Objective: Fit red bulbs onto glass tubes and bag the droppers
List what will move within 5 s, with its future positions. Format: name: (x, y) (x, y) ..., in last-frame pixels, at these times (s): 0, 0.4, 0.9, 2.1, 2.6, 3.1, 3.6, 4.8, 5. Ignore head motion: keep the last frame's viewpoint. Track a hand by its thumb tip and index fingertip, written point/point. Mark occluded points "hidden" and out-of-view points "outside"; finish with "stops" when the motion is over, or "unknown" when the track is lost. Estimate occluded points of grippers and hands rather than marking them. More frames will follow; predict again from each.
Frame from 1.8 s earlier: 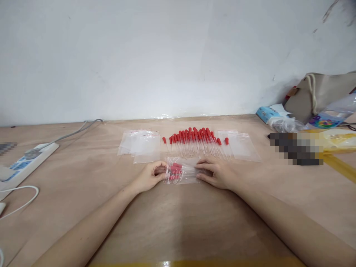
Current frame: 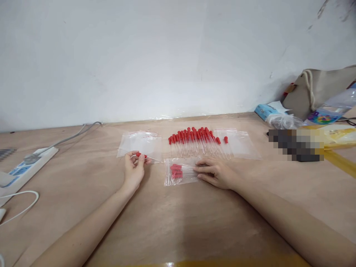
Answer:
glass dropper with red bulb: (147, 159) (166, 162) (175, 162) (183, 163) hidden hidden hidden hidden hidden
left hand: (145, 155)/(139, 153) (163, 161)/(158, 162) (169, 163)/(167, 160) (175, 166)/(171, 166) (172, 168)/(172, 167) (175, 172)/(178, 166) (174, 170)/(174, 169) (171, 167)/(171, 168) (176, 171)/(171, 174)
right hand: (201, 177)/(193, 171) (201, 177)/(193, 169) (201, 177)/(194, 169) (202, 169)/(199, 165) (205, 165)/(202, 164) (203, 168)/(202, 168) (203, 168)/(202, 168) (201, 168)/(201, 165) (200, 168)/(198, 164)

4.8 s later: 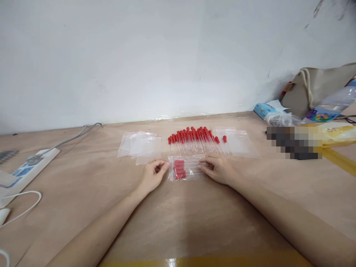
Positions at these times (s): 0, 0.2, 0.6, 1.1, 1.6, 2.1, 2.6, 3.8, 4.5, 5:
clear zip bag of droppers: (187, 168) (188, 169) (192, 182) (239, 142) (236, 145) stops
clear zip bag with red seal line: (243, 145) (243, 145) (243, 145) (228, 147) (214, 149) (200, 151) (193, 168) (195, 169) stops
glass dropper with red bulb: hidden hidden hidden hidden hidden hidden hidden (177, 170) (189, 174) (190, 174)
left hand: (170, 166)/(171, 168) (175, 170)/(171, 173) (177, 171)/(174, 173) (170, 167)/(169, 162) (172, 169)/(172, 166) (167, 153)/(167, 150) (174, 137)/(172, 139) (170, 169)/(167, 166) (178, 175)/(178, 174) (179, 179)/(178, 170)
right hand: (200, 167)/(200, 164) (199, 166)/(197, 163) (190, 177)/(184, 162) (234, 134)/(237, 133) (239, 135)/(243, 142) (203, 166)/(201, 165) (193, 185)/(185, 172) (195, 181)/(188, 171) (190, 182)/(184, 172) (204, 182)/(196, 168)

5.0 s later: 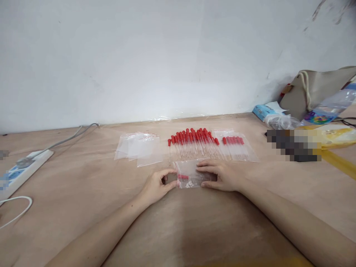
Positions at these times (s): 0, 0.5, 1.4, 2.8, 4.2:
clear zip bag with red seal line: (195, 174) (191, 176) (187, 176) (187, 175) (180, 171)
glass dropper with red bulb: (190, 177) (189, 179) (181, 172) stops
glass dropper with red bulb: (170, 150) (170, 150) (170, 148) (172, 171) (181, 168)
left hand: (179, 182)/(178, 172) (178, 180)/(179, 181) (173, 148)/(169, 142) (169, 174)/(169, 169) (159, 157)/(160, 153)
right hand: (204, 186)/(196, 170) (195, 187)/(190, 171) (199, 185)/(192, 174) (198, 184)/(192, 168) (201, 198)/(190, 182)

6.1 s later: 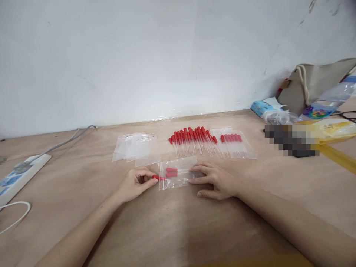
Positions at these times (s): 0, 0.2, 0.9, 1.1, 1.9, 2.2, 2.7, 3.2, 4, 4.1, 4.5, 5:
glass dropper with red bulb: (166, 179) (165, 175) (179, 177) (179, 178) (179, 178) (179, 178) (179, 178) (179, 178) hidden hidden hidden hidden
glass dropper with red bulb: hidden hidden (173, 146) (173, 146) (165, 136) (134, 167) (145, 167) (158, 171) (179, 175) stops
glass dropper with red bulb: hidden hidden hidden hidden hidden hidden hidden hidden hidden (175, 144) (175, 144) (168, 134)
left hand: (157, 179)/(158, 179) (155, 177)/(153, 181) (164, 178)/(160, 181) (160, 156)/(159, 157) (160, 129)/(158, 129) (124, 162)/(120, 161) (135, 168)/(133, 165) (149, 173)/(147, 169) (165, 176)/(162, 181) (162, 174)/(162, 177) (176, 141)/(170, 137) (170, 135)/(165, 131)

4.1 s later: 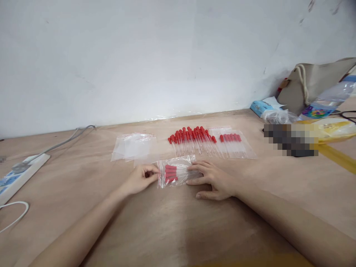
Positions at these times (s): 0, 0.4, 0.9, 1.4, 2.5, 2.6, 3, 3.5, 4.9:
glass dropper with red bulb: (174, 144) (174, 143) (167, 134) (141, 161) (137, 162) (138, 161) (139, 162) (153, 166) (174, 167)
left hand: (161, 174)/(161, 177) (175, 141)/(169, 137) (169, 134)/(165, 131) (138, 158)/(130, 152) (134, 162)/(130, 156) (134, 161)/(130, 156) (135, 162)/(132, 156) (150, 169)/(146, 166) (163, 167)/(165, 166)

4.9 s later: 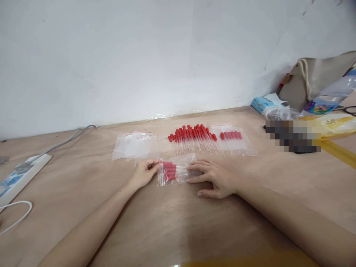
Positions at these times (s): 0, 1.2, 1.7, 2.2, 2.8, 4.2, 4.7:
clear zip bag with red seal line: (179, 170) (180, 171) (180, 170) (180, 171) (179, 172) (221, 145) (236, 141)
left hand: (164, 165)/(166, 164) (165, 166)/(164, 171) (163, 171)/(164, 167) (167, 176)/(166, 182) (159, 166)/(160, 163) (173, 175)/(174, 166) (173, 175)/(175, 167)
right hand: (201, 197)/(188, 183) (201, 197)/(187, 182) (200, 197)/(185, 175) (200, 197)/(185, 177) (200, 197)/(186, 176) (220, 138)/(219, 134) (238, 137)/(248, 135)

